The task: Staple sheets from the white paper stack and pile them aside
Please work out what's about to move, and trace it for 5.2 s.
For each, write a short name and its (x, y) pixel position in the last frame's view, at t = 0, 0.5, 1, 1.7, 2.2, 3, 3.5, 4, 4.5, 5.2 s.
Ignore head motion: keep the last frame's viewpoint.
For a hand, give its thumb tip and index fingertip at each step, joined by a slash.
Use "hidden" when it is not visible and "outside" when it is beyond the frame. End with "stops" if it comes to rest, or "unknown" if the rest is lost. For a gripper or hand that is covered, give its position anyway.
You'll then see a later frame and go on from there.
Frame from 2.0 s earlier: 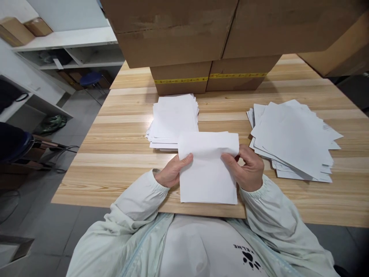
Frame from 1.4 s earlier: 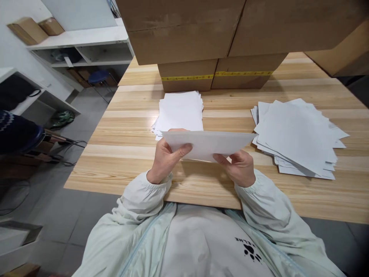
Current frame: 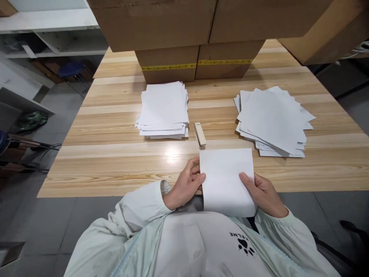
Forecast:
set of white paper sheets: (228, 182) (228, 175) (226, 174) (223, 179) (238, 180) (269, 114) stops
left hand: (210, 174)/(205, 158) (213, 173)/(211, 169) (211, 172)/(214, 165) (210, 171)/(212, 165) (216, 182)/(222, 179) (174, 124)/(174, 113) (174, 120)/(173, 114) (167, 111)/(167, 95) (175, 123)/(175, 117) (172, 122)/(173, 117)
right hand: (239, 174)/(239, 185) (236, 164)/(242, 176) (240, 119)/(237, 124) (184, 118)/(182, 114) (277, 152)/(268, 150) (280, 118)/(295, 108) (188, 105)/(188, 108) (185, 111)/(186, 112) (184, 113)/(184, 113) (180, 116)/(183, 114)

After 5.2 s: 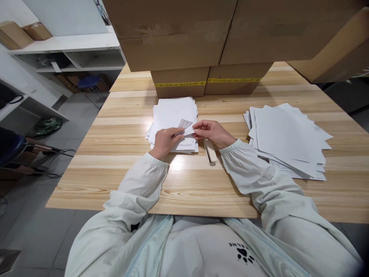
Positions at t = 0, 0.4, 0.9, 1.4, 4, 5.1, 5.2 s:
set of white paper sheets: (174, 118) (174, 118) (174, 118) (183, 123) (216, 161) (215, 182) (215, 182)
left hand: (182, 136)/(184, 131) (181, 134)/(184, 130) (179, 132)/(181, 132) (194, 144)/(197, 144) (189, 159)/(202, 165) (198, 181)/(197, 176) (198, 180)/(199, 177)
right hand: (192, 132)/(194, 129) (191, 133)/(194, 129) (192, 135)/(194, 126) (200, 112)/(194, 128) (233, 154)/(229, 161) (215, 180)/(214, 176) (215, 178)/(215, 173)

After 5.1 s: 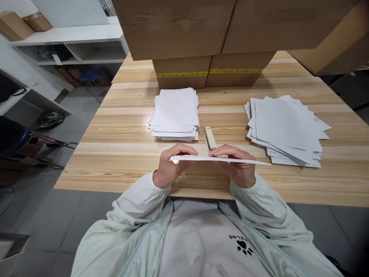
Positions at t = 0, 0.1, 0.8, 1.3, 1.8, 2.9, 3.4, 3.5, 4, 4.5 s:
set of white paper sheets: (212, 159) (212, 160) (226, 184) (241, 183) (239, 179) (233, 182) (248, 160) (280, 133) (277, 118) (277, 118)
left hand: (196, 160)/(196, 156) (197, 159)/(198, 158) (209, 175)/(190, 151) (220, 178)/(220, 171) (218, 174)/(221, 165) (219, 176)/(222, 168) (225, 167)/(241, 166) (213, 149)/(225, 143) (183, 128)/(182, 121) (183, 126)/(180, 120)
right hand: (213, 162)/(212, 157) (213, 160)/(213, 154) (234, 172)/(233, 179) (247, 165)/(240, 159) (260, 151)/(258, 141) (199, 122)/(200, 109) (265, 169)/(260, 166) (293, 143)/(288, 141) (246, 116)/(242, 112) (198, 122)/(194, 123)

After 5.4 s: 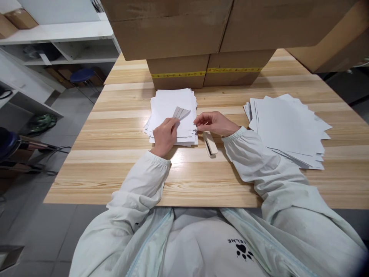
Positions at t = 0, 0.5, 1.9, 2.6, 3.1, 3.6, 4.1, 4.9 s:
left hand: (174, 126)/(179, 123) (184, 129)/(181, 121) (185, 123)/(184, 120) (183, 121)/(185, 121) (184, 124)/(186, 122) stops
right hand: (197, 131)/(196, 125) (196, 129)/(193, 122) (193, 124)/(189, 113) (192, 120)/(190, 114) (191, 119)/(192, 119) (192, 121)/(190, 117) stops

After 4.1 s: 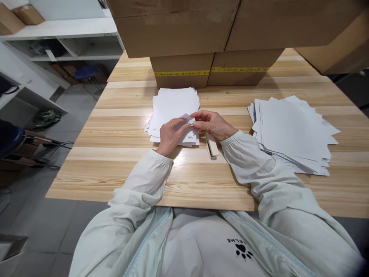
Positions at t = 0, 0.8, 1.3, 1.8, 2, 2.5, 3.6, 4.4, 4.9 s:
set of white paper sheets: (175, 109) (175, 109) (175, 109) (175, 109) (175, 108) (174, 109) (174, 110) (177, 115) (187, 123)
left hand: (190, 124)/(188, 122) (189, 123)/(188, 122) (189, 122)/(188, 122) (189, 123)/(188, 122) (189, 122)/(188, 122) (187, 124)/(188, 122) (173, 116)/(177, 118) (183, 129)/(188, 124) (201, 148)/(208, 148)
right hand: (193, 124)/(191, 117) (193, 124)/(191, 117) (193, 124)/(191, 117) (193, 124)/(190, 118) (193, 124)/(191, 118) (193, 121)/(191, 118) (195, 114)/(195, 113) (197, 116)/(201, 93) (199, 109)/(197, 120)

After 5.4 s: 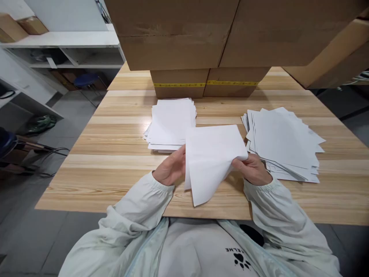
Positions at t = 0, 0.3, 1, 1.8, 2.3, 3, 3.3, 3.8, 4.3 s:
set of white paper sheets: (212, 154) (208, 160) (210, 159) (214, 158) (213, 164) (225, 199) (238, 201) (238, 196) (237, 195)
single printed paper sheet: (211, 166) (211, 170) (304, 207) hidden hidden hidden hidden hidden hidden
left hand: (183, 145)/(199, 145) (187, 153)/(205, 153) (186, 147)/(197, 144) (191, 156)/(200, 155) (200, 169)/(199, 161) (209, 186)/(191, 162) (221, 194)/(213, 183) (220, 191)/(222, 187) (219, 189)/(224, 185)
right hand: (232, 161)/(227, 165) (228, 162)/(220, 166) (300, 152)/(265, 159) (222, 169)/(221, 156) (214, 173)/(213, 167) (236, 190)/(233, 195) (249, 189)/(245, 192) (247, 181)/(241, 179) (248, 179)/(244, 168)

